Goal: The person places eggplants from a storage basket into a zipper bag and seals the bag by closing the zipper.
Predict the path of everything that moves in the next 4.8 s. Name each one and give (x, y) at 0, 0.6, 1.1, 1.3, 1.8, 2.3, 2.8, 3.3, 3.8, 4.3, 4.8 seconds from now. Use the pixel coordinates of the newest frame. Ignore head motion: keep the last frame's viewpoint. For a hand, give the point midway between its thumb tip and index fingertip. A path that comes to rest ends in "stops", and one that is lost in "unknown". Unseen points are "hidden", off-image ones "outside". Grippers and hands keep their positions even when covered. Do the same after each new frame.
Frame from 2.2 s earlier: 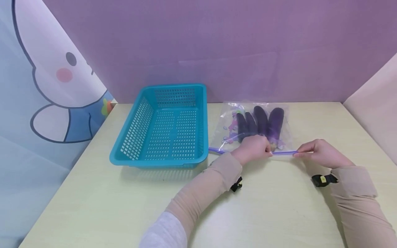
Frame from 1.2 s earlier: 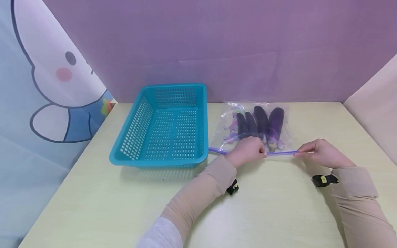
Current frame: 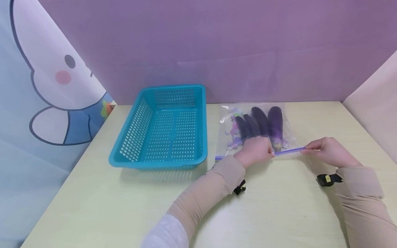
left hand: (273, 157) (270, 157) (267, 157) (267, 157) (263, 158) (262, 159) (263, 158) (261, 157) (257, 158) (252, 158) (251, 158)

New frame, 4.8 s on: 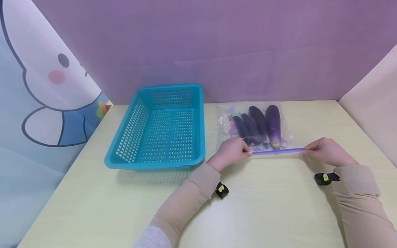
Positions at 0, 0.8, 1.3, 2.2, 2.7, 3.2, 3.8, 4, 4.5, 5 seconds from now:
left hand: (249, 157) (247, 154) (246, 152) (238, 150) (233, 149) (229, 148) (228, 146) stops

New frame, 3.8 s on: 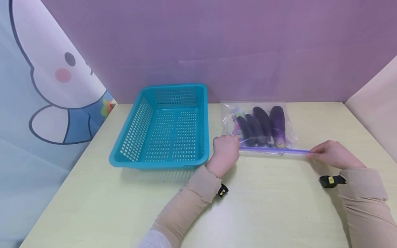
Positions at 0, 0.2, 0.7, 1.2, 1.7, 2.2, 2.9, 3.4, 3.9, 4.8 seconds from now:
left hand: (231, 146) (231, 146) (229, 145) (230, 145) (229, 145) (229, 146) (229, 146) (229, 147) (234, 154) unknown

